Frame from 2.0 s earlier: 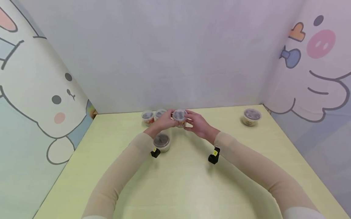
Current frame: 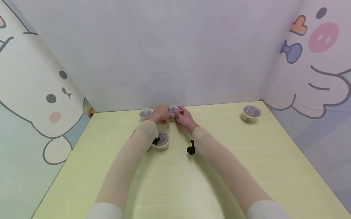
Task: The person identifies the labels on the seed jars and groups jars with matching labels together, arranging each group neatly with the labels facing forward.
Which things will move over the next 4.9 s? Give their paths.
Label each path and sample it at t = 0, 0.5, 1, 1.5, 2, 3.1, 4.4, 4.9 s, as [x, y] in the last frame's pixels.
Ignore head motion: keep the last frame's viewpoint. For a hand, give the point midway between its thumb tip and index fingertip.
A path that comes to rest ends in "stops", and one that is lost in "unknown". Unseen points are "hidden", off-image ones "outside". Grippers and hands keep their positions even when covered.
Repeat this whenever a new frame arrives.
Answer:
wide seed jar with yellow label: [251, 114] [251, 114] [251, 114] [251, 114] [251, 114] [245, 119] [238, 122] [221, 119]
left hand: [170, 115] [170, 116] [171, 114] [192, 112] [222, 122] [238, 114] [234, 115] [217, 111]
right hand: [176, 108] [177, 108] [179, 110] [217, 106] unknown

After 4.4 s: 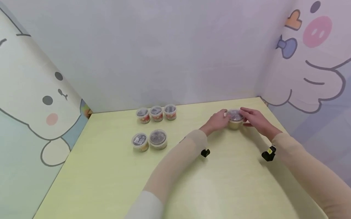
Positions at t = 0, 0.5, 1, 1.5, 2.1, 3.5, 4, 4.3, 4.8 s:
wide seed jar with yellow label: [235, 119] [217, 116] [199, 117] [187, 120] [184, 118] [184, 122] stops
left hand: [231, 112] [214, 109] [194, 109] [183, 120] [180, 118] [181, 122] [180, 123] [181, 124] [183, 124]
right hand: [241, 110] [224, 108] [205, 107] [193, 110] [192, 114] [191, 118] stops

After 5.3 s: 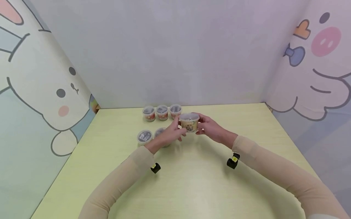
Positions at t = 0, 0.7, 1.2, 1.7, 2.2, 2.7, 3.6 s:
wide seed jar with yellow label: [189, 123] [189, 124] [189, 124] [185, 134] [181, 135] stops
left hand: [186, 123] [185, 123] [184, 122] [182, 130] [178, 132] stops
right hand: [194, 121] [194, 121] [193, 121] [186, 131] [181, 134] stops

